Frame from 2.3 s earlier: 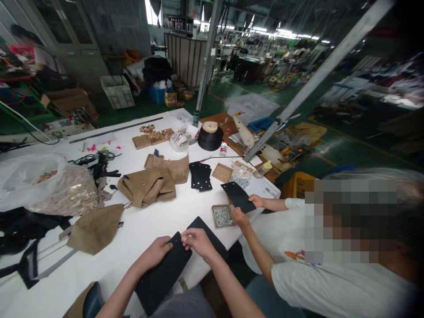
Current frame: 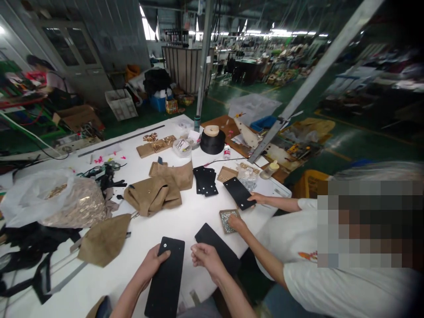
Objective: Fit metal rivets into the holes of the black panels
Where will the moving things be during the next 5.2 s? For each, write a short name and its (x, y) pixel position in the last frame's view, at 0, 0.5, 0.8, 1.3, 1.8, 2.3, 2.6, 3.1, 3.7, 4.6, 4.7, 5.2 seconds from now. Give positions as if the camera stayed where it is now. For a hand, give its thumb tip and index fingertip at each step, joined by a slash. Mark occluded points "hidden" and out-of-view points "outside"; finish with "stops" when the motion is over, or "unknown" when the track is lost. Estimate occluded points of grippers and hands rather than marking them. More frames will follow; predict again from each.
black rectangular panel: (166, 276) (167, 280) (169, 283) (169, 284) (170, 286) (168, 270) (165, 256) (169, 272) (159, 301) (162, 302) stops
small silver rivet: (165, 246) (169, 248) (174, 248) (174, 250) (177, 252) (162, 240) (150, 237) hidden hidden hidden hidden hidden
small silver rivet: hidden (190, 252) (191, 250) (189, 253) (187, 257) (177, 239) (163, 227) (156, 265) outside outside stops
left hand: (171, 248)/(172, 247) (175, 253)/(177, 247) (178, 256)/(180, 250) (179, 256)/(181, 247) (179, 255)/(182, 249) (166, 246)/(164, 236) (157, 241)/(154, 232) (155, 251)/(142, 239) (170, 276)/(172, 270) (175, 277)/(179, 271) (176, 278)/(179, 272) (179, 273)/(180, 271)
right hand: (195, 245)/(192, 248) (192, 250)/(192, 249) (190, 254)/(190, 254) (189, 258)/(189, 255) (188, 257)/(188, 255) (190, 239)/(187, 248) (181, 268)/(181, 277) (188, 267)/(190, 272) (195, 259)/(193, 256) (191, 263)/(189, 263) (190, 264)/(188, 262) (187, 269)/(186, 268)

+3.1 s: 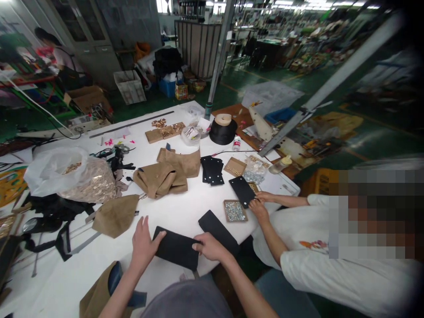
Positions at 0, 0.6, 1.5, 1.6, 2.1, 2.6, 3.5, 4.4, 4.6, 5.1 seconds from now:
black rectangular panel: (176, 248) (167, 271) (170, 272) (170, 273) (172, 274) (172, 274) (167, 273) (165, 266) stops
small silver rivet: (165, 241) (151, 296) (152, 294) (153, 293) (154, 293) (154, 293) (150, 297) (152, 293) (155, 293) hidden
small silver rivet: hidden hidden (195, 243) (194, 244) (192, 244) (188, 244) (182, 245) (176, 237) stops
left hand: (164, 229)/(152, 217) (178, 252)/(179, 248) (182, 254)/(185, 249) (183, 254)/(186, 250) (185, 251)/(186, 249) (185, 251)/(185, 247) (179, 250)/(181, 244) (176, 251)/(178, 248) stops
right hand: (195, 246)/(196, 251) (202, 241)/(199, 238) (197, 243)/(195, 243) (197, 245)/(194, 243) (193, 248)/(192, 247) (192, 249)/(190, 244) (197, 242)/(197, 238) (196, 248)/(193, 245) stops

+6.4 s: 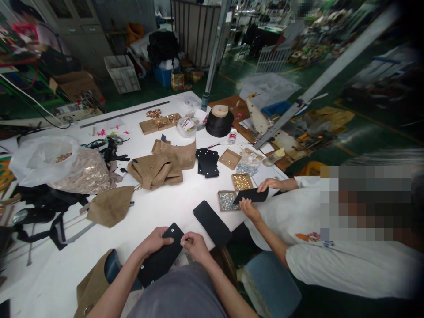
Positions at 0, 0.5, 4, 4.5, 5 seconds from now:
black rectangular panel: (161, 255) (163, 256) (212, 165) stops
right hand: (184, 243)/(183, 242) (183, 245)/(182, 241) (208, 234)/(218, 215) (214, 225)/(215, 218) unknown

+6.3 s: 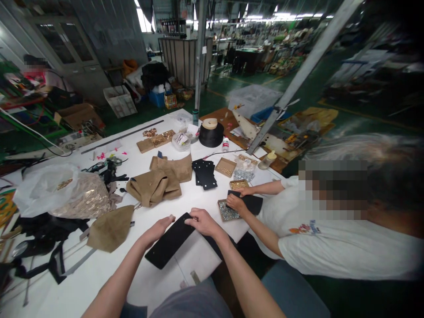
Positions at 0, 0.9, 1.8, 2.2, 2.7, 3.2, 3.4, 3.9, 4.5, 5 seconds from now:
black rectangular panel: (170, 240) (174, 249) (172, 265) (173, 268) (174, 269) (175, 267) (175, 267) (176, 266) (177, 257) (173, 246)
small silver rivet: hidden (197, 221) (190, 231) (187, 237) (185, 240) (188, 235) (188, 236) (187, 239) (186, 235) (176, 222)
right hand: (187, 221)/(193, 225) (200, 220)/(198, 221) (191, 232)/(190, 231) (188, 240)/(187, 239) (188, 242)/(187, 240) (190, 238)/(189, 237) (190, 239)/(189, 239) (188, 242)/(186, 235) (204, 220)/(202, 217) (228, 213)/(225, 211)

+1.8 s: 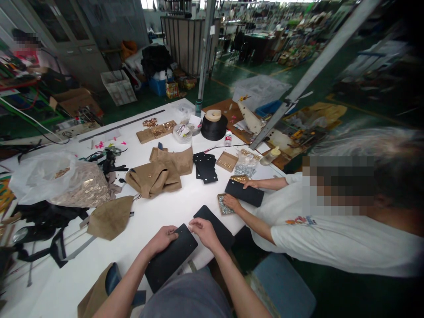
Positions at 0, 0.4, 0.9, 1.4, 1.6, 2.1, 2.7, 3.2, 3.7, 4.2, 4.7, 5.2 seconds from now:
black rectangular panel: (171, 257) (172, 260) (173, 261) (174, 258) (174, 259) (175, 258) (176, 249) (173, 239) (172, 233) (173, 233) stops
small silver rivet: (190, 224) (187, 230) (185, 233) (188, 228) (188, 230) (186, 232) (186, 228) (176, 215) (170, 210) (170, 210) stops
left hand: (179, 235)/(181, 236) (181, 238)/(182, 240) (183, 240)/(184, 241) (184, 238)/(185, 239) (183, 238)/(185, 240) (183, 238)/(185, 240) (179, 244)/(178, 246) (175, 232)/(176, 233) (173, 226)/(175, 225) stops
right hand: (191, 226)/(190, 225) (188, 234)/(186, 232) (187, 235)/(186, 233) (189, 231)/(188, 230) (189, 233)/(188, 232) (187, 235)/(186, 228) (204, 213)/(202, 211) (227, 208)/(225, 206) (227, 207)/(225, 207) (227, 207)/(227, 207) (224, 205)/(223, 204) (197, 215)/(196, 220)

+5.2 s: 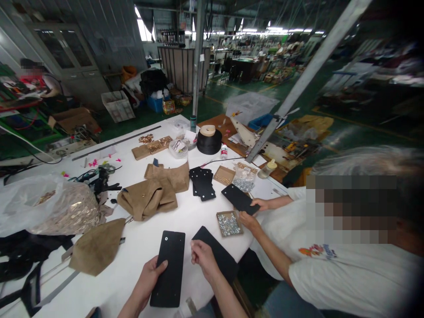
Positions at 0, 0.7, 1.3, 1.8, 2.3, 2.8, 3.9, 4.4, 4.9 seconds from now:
black rectangular panel: (168, 269) (168, 271) (168, 277) (169, 275) (168, 278) (169, 280) (176, 264) (166, 280) (164, 287)
small silver rivet: (166, 238) (167, 241) (169, 243) (169, 242) (171, 245) (173, 247) hidden hidden hidden
small silver rivet: (193, 242) (188, 248) (188, 249) (189, 246) (185, 251) (186, 253) hidden (153, 309) outside
left hand: (168, 260)/(171, 256) (169, 263)/(172, 259) (170, 265)/(173, 261) (170, 266)/(173, 262) (172, 268)/(174, 265) (172, 269)/(173, 270) (165, 262)/(161, 249) (176, 262)/(175, 265) (173, 263)/(175, 263)
right hand: (193, 243)/(192, 248) (189, 247)/(189, 248) (189, 247)/(188, 248) (190, 250)/(189, 247) (185, 251)/(185, 249) (185, 254)/(185, 251) (193, 266)/(186, 260) (207, 235)/(205, 234) (227, 231)/(226, 231)

